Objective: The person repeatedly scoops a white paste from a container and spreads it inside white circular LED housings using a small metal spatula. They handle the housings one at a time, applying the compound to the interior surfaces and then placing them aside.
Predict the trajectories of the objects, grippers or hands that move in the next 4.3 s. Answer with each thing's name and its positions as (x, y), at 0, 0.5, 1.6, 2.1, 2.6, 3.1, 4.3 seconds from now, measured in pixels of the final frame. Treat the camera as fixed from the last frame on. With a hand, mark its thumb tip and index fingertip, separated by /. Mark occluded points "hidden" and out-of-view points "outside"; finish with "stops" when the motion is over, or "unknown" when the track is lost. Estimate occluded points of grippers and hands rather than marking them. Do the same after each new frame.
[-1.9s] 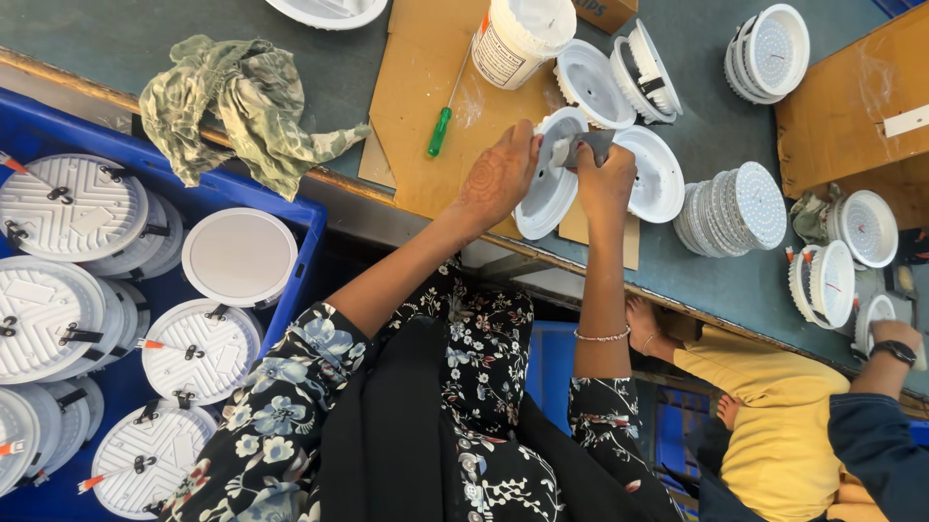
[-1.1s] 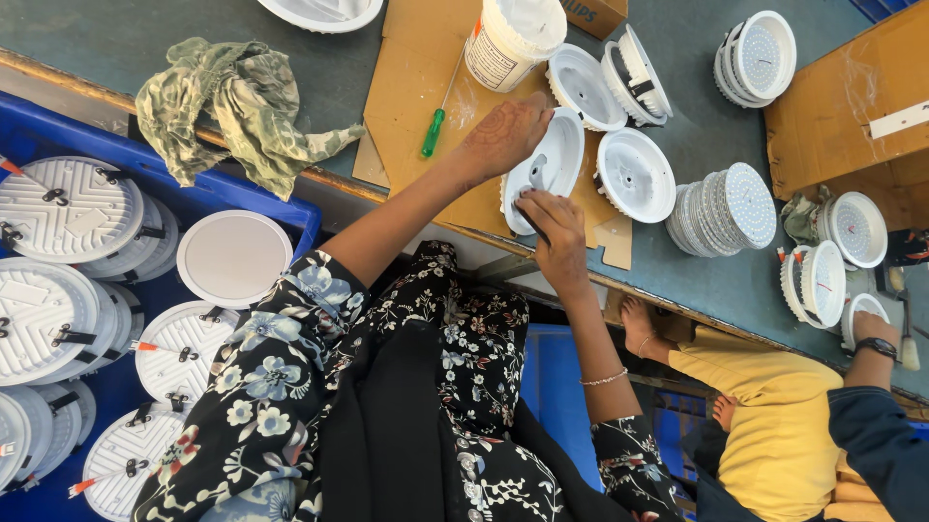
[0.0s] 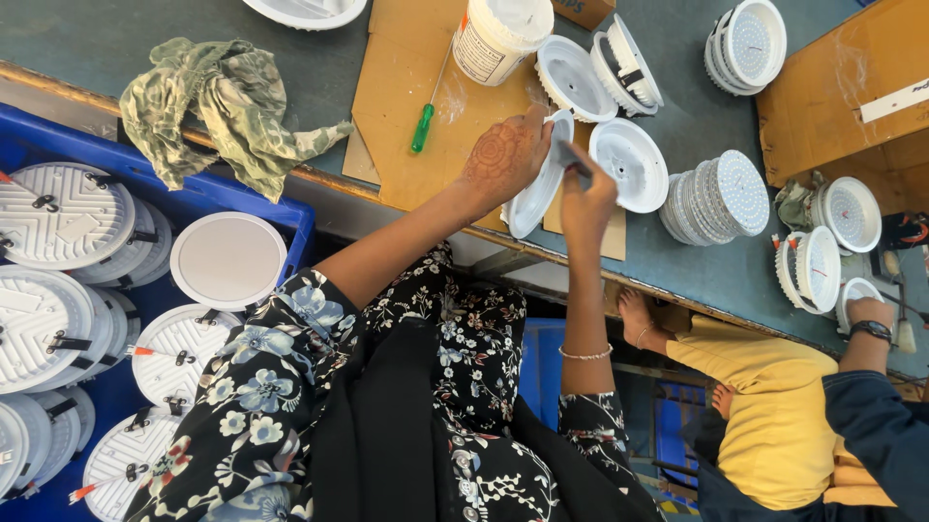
small metal spatula: (572, 157) (564, 192) (555, 176) (567, 176) (555, 191) (559, 198) (554, 180)
white round LED housing: (539, 174) (542, 170) (549, 173) (552, 165) (542, 163) (564, 176) (564, 176)
round LED board: (743, 191) (743, 191) (743, 191) (743, 191) (743, 191) (743, 191) (584, 135)
left hand: (548, 131)/(536, 126) (545, 126)/(532, 124) (529, 139)/(513, 142) (523, 123)/(506, 131) (488, 109)/(474, 114) (609, 125)/(610, 90) (502, 91)/(577, 114)
right hand: (568, 170)/(570, 145) (556, 197)/(554, 176) (542, 179)/(550, 154) (559, 183)/(561, 161) (548, 201)/(550, 186) (567, 201)/(567, 186) (555, 188)/(561, 174)

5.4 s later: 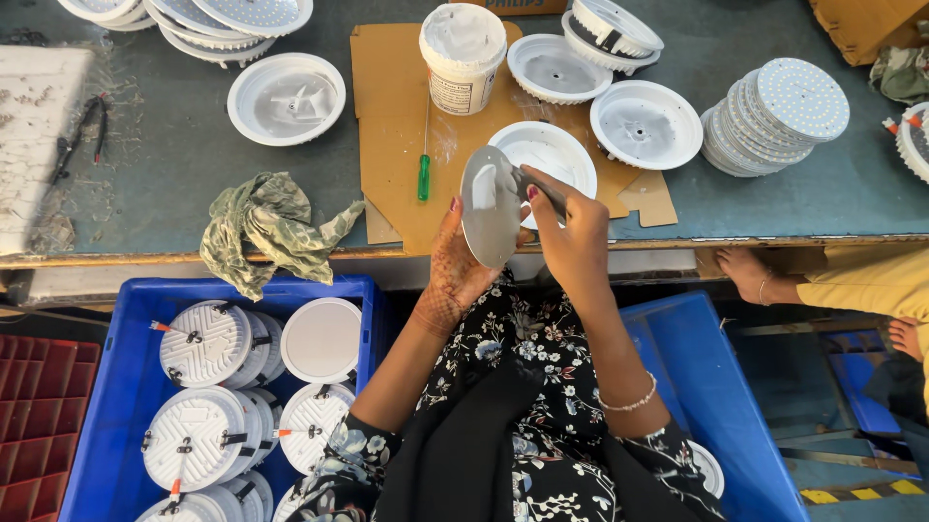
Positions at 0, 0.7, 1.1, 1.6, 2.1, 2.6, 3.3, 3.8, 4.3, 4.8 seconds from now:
small metal spatula: (537, 188) (546, 188) (542, 187) (544, 179) (512, 235) (517, 237) (553, 189) (570, 208) (552, 201) (551, 154)
round LED board: (491, 206) (493, 207) (503, 210) (502, 206) (501, 194) (506, 201) (508, 199) (508, 181) (519, 171) (520, 170)
left hand: (451, 197)/(500, 183) (472, 207)/(493, 176) (498, 230)/(500, 168) (483, 206)/(499, 177) (459, 174)/(513, 170) (457, 167)/(519, 167) (457, 176)/(523, 169) (461, 164)/(522, 156) (518, 182)/(509, 127) (485, 169)/(526, 157)
right hand: (532, 194)/(526, 171) (534, 192)/(537, 183) (527, 185)/(540, 176) (527, 185)/(528, 164) (510, 230)/(494, 204) (513, 232)/(494, 214) (559, 200)/(540, 177) (560, 210)/(553, 193) (542, 208)/(551, 205) (549, 167)/(539, 141)

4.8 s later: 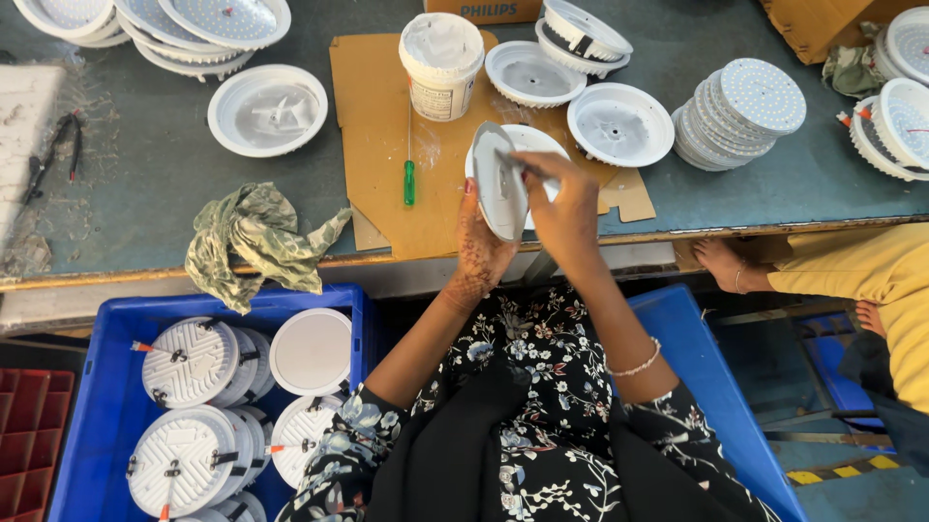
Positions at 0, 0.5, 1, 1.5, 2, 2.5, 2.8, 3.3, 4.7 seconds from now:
small metal spatula: (528, 165) (551, 180) (520, 212) (506, 170) (545, 201) (618, 191) (651, 183) (634, 187) (612, 185)
white round LED housing: (525, 167) (525, 167) (525, 167) (525, 167) (525, 167) (525, 167) (525, 167) (525, 167) (479, 183)
round LED board: (499, 181) (491, 185) (486, 179) (491, 189) (492, 187) (457, 163) (513, 182) (501, 185) (471, 183)
left hand: (464, 182)/(504, 168) (444, 182)/(502, 162) (437, 176)/(498, 156) (461, 185)/(501, 174) (432, 170)/(505, 157) (425, 153)/(468, 135) (537, 224)/(527, 141) (441, 129)/(481, 118) (430, 188)/(412, 182)
right hand: (527, 178)/(516, 153) (545, 186)/(535, 166) (525, 219)/(515, 197) (503, 181)/(505, 160) (541, 214)/(530, 186) (619, 195)/(618, 184) (659, 182)/(663, 176) (644, 190)/(643, 182) (623, 186)/(624, 181)

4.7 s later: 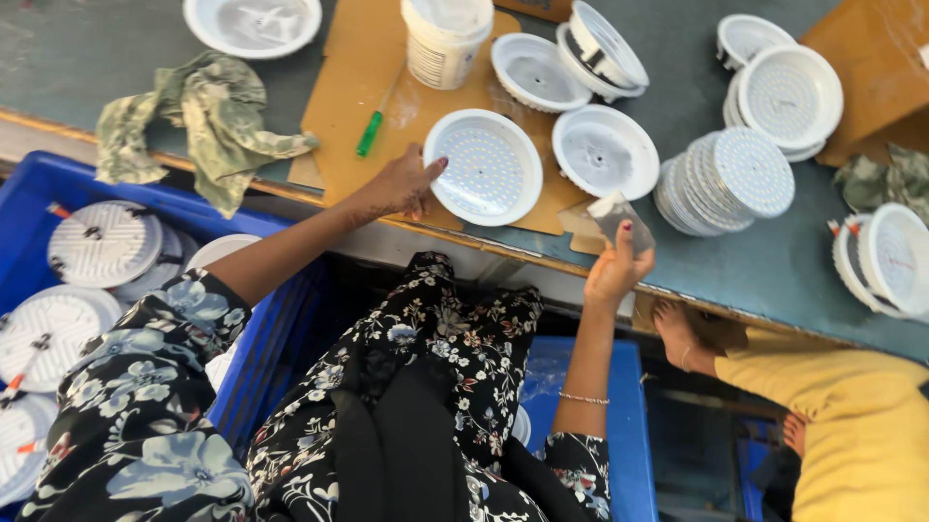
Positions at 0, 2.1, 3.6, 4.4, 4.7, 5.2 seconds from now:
small metal spatula: (618, 220) (618, 250) (535, 22) (556, 37) (580, 54) (540, 198)
white round LED housing: (482, 167) hidden outside outside outside hidden
round LED board: (480, 170) hidden outside outside outside hidden
white round LED housing: (607, 46) hidden (500, 189) (496, 189) (494, 191) (488, 196)
right hand: (628, 225)/(631, 220) (630, 250)/(632, 246) (523, 40)/(514, 3) (560, 33)/(573, 14) (587, 64)/(585, 44) (552, 228)/(546, 198)

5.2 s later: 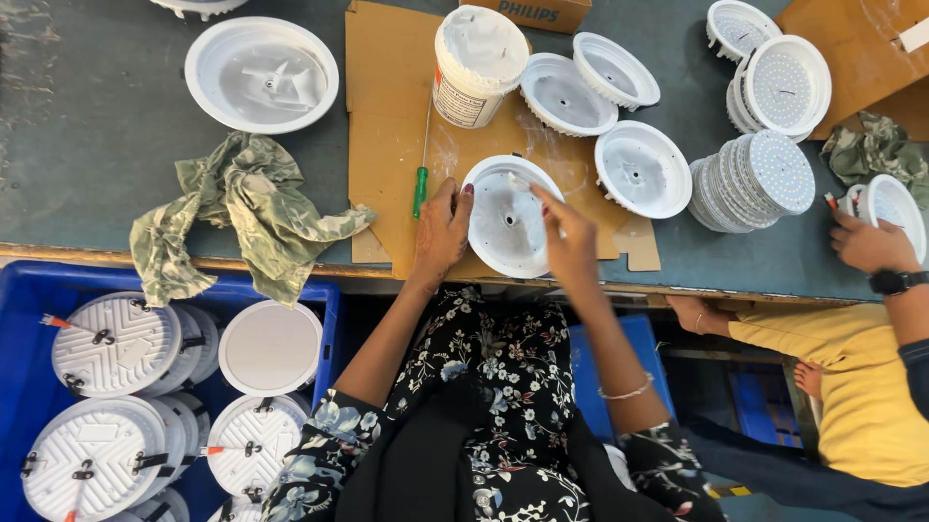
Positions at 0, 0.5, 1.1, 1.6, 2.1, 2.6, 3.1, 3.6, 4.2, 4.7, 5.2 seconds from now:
small metal spatula: (528, 188) (531, 237) (533, 169) (525, 239) (560, 220) (524, 255) (553, 228) (539, 202) (551, 187) (570, 182) (523, 222)
white round LED housing: (512, 216) (516, 218) (522, 214) (529, 215) (530, 218) (528, 217) (531, 218) stops
left hand: (470, 188)/(459, 208) (472, 189)/(464, 209) (480, 179)/(475, 199) (485, 183)/(483, 200) (487, 184)/(484, 203) (485, 187)/(482, 207) (490, 184)/(486, 203) (489, 183)/(486, 200) stops
right hand: (545, 217)/(535, 188) (546, 259)/(530, 237) (528, 177)/(539, 182) (539, 243)/(507, 233) (588, 230)/(565, 221) (523, 259)/(520, 244) (565, 239)/(546, 223) (547, 208)/(530, 200) (564, 196)/(554, 181) (563, 194)/(572, 196) (535, 223)/(530, 212)

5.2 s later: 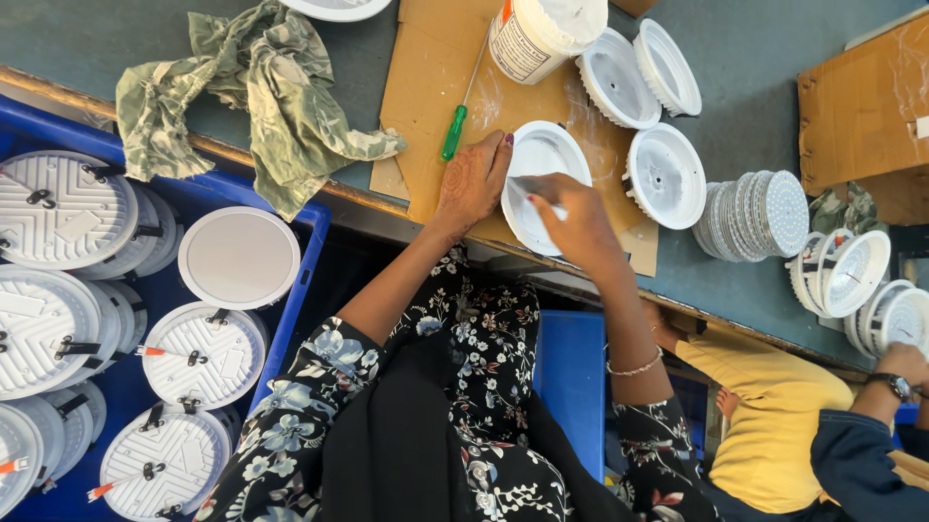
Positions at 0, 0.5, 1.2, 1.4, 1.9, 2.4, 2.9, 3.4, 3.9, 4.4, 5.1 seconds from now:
small metal spatula: (527, 190) (525, 172) (568, 216) (540, 207) (552, 231) (551, 185) (580, 185) (569, 161) (551, 157) (598, 186) (492, 175)
white round LED housing: (546, 187) (543, 187) (544, 187) (543, 184) (541, 185) (538, 180) (553, 178) (587, 183) stops
round LED board: (787, 212) (787, 212) (787, 212) (787, 212) (787, 212) (787, 212) (787, 212) (787, 212) (799, 191) (557, 125) (506, 179)
left hand: (508, 141)/(500, 155) (506, 142)/(500, 153) (507, 138)/(500, 153) (503, 135)/(497, 151) (500, 135)/(492, 152) (486, 127)/(477, 147) (474, 120)/(472, 95) (755, 233)/(792, 151) (770, 237)/(822, 134) (474, 72)/(558, 96) (431, 139)/(510, 151)
right hand: (540, 194)/(537, 182) (539, 189)/(521, 168) (562, 225)/(556, 206) (540, 214)/(536, 189) (552, 231)/(534, 215) (556, 193)/(548, 179) (586, 192)/(584, 177) (579, 197)/(590, 185) (570, 192)/(582, 175) (607, 208)/(606, 184) (492, 224)/(494, 183)

